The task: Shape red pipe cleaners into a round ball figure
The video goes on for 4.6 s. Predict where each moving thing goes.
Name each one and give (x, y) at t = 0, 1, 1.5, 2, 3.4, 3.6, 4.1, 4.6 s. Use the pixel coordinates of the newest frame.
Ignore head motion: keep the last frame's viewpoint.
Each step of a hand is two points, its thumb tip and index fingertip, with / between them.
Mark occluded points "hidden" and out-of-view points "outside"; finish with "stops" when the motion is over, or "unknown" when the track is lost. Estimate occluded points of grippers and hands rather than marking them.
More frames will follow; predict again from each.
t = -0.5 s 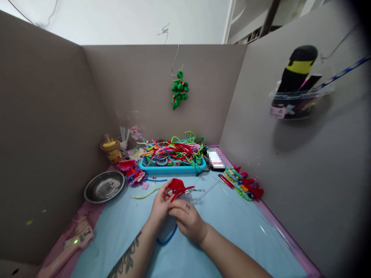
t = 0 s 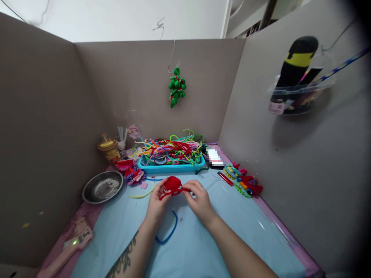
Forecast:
right hand: (186, 191)/(182, 187) (183, 195)/(178, 190) (180, 193)/(176, 186) (176, 204)/(170, 201) (182, 192)/(179, 193) (184, 190)/(183, 191) (184, 191)/(182, 193) (180, 190)/(178, 191)

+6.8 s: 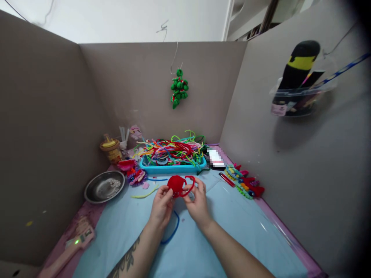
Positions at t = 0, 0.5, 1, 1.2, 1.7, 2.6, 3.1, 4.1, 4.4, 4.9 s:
red pipe cleaner ball: (176, 185) (176, 185) (179, 186) (181, 185) (183, 181) (179, 190) (180, 190) (181, 193) (181, 194) (176, 191)
left hand: (172, 190)/(168, 188) (173, 190)/(169, 189) (175, 191)/(171, 188) (174, 190)/(173, 185) (176, 191)/(170, 181) (182, 199)/(177, 185) (177, 192)/(178, 192) (179, 192)/(173, 194) (177, 191)/(170, 192) (175, 190)/(168, 191)
right hand: (185, 192)/(184, 189) (183, 193)/(182, 189) (185, 189)/(185, 191) (188, 186)/(187, 188) (192, 187)/(188, 189) (185, 188)/(188, 184) (184, 192)/(185, 187) (186, 191)/(188, 186) (186, 191)/(187, 186) (181, 195)/(179, 193)

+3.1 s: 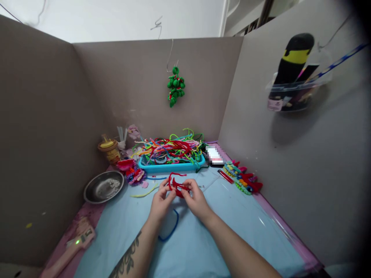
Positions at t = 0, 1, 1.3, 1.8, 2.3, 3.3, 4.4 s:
left hand: (175, 190)/(177, 190) (177, 190)/(172, 192) (176, 189)/(168, 191) (174, 188)/(167, 189) (177, 192)/(172, 190) (179, 196)/(174, 179) (179, 202)/(178, 182)
right hand: (183, 190)/(183, 185) (185, 189)/(186, 184) (185, 189)/(186, 184) (180, 193)/(178, 191) (179, 192)/(179, 191) (178, 193)/(182, 192) (189, 185)/(187, 186)

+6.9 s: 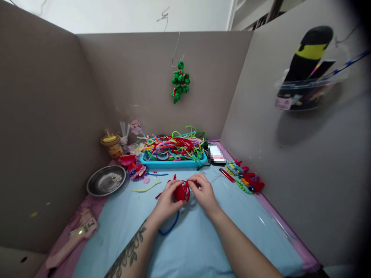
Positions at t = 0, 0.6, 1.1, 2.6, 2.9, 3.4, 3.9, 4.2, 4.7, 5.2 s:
red pipe cleaner ball: (181, 192) (181, 189) (181, 190) (167, 180) (167, 180) (167, 181) (177, 183) (177, 183) (175, 182) (173, 183)
left hand: (184, 202)/(185, 182) (184, 200)/(183, 181) (184, 199)/(183, 181) (171, 182)/(165, 174) (172, 182)/(166, 175) (173, 184)/(164, 172) (180, 191)/(175, 174) (179, 191)/(177, 175) (179, 188)/(174, 176) (177, 187)/(173, 178)
right hand: (190, 181)/(188, 181) (191, 184)/(188, 176) (189, 185)/(184, 181) (179, 194)/(177, 190) (179, 194)/(176, 197) (191, 196)/(186, 199) (184, 185)/(184, 186) (182, 186)/(181, 187) (181, 188)/(177, 183) (180, 189)/(178, 184)

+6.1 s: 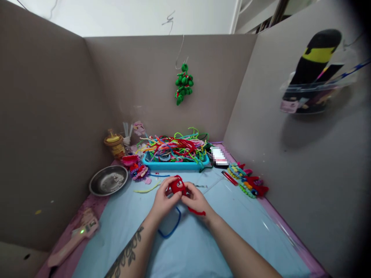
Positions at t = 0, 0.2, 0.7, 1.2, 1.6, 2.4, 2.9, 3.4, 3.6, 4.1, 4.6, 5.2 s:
red pipe cleaner ball: (178, 187) (178, 186) (177, 185) (177, 186) (177, 185) (176, 183) (171, 184) (173, 184) (176, 185) (180, 187) (185, 184) (183, 181)
left hand: (180, 192)/(178, 180) (179, 193)/(178, 180) (178, 192)/(177, 179) (179, 192)/(177, 180) (180, 193)/(178, 180) (180, 189)/(175, 176) (172, 183)/(170, 178) (175, 186)/(172, 178) (180, 190)/(176, 178) (183, 194)/(180, 179) (175, 186)/(173, 180) (181, 191)/(176, 179)
right hand: (179, 196)/(179, 188) (179, 197)/(179, 190) (180, 198)/(178, 191) (181, 196)/(180, 194) (183, 189)/(182, 191) (182, 191)/(181, 193) (183, 200)/(176, 196) (182, 195)/(179, 195) (182, 194)/(181, 193) (184, 190)/(183, 187) (193, 180)/(192, 183) (189, 182)/(190, 183)

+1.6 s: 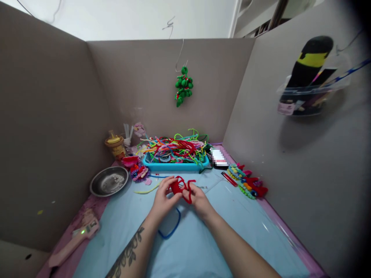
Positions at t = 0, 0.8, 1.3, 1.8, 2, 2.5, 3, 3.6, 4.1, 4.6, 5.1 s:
red pipe cleaner ball: (177, 186) (176, 184) (171, 184) (173, 185) (176, 186) (180, 188) (185, 185) (183, 182) (178, 182) stops
left hand: (180, 193)/(178, 181) (180, 189)/(175, 177) (172, 184)/(170, 178) (175, 186)/(172, 179) (180, 191)/(176, 179) (183, 195)/(180, 180) (175, 187)/(174, 180) (181, 192)/(176, 179) (177, 187)/(175, 180) stops
right hand: (183, 190)/(182, 192) (182, 192)/(181, 194) (183, 201)/(176, 197) (182, 196)/(179, 196) (182, 195)/(181, 194) (184, 190)/(183, 188) (192, 180)/(192, 184) (189, 183)/(190, 184) (190, 182)/(190, 186) (186, 188)/(185, 186) (186, 186)/(185, 189)

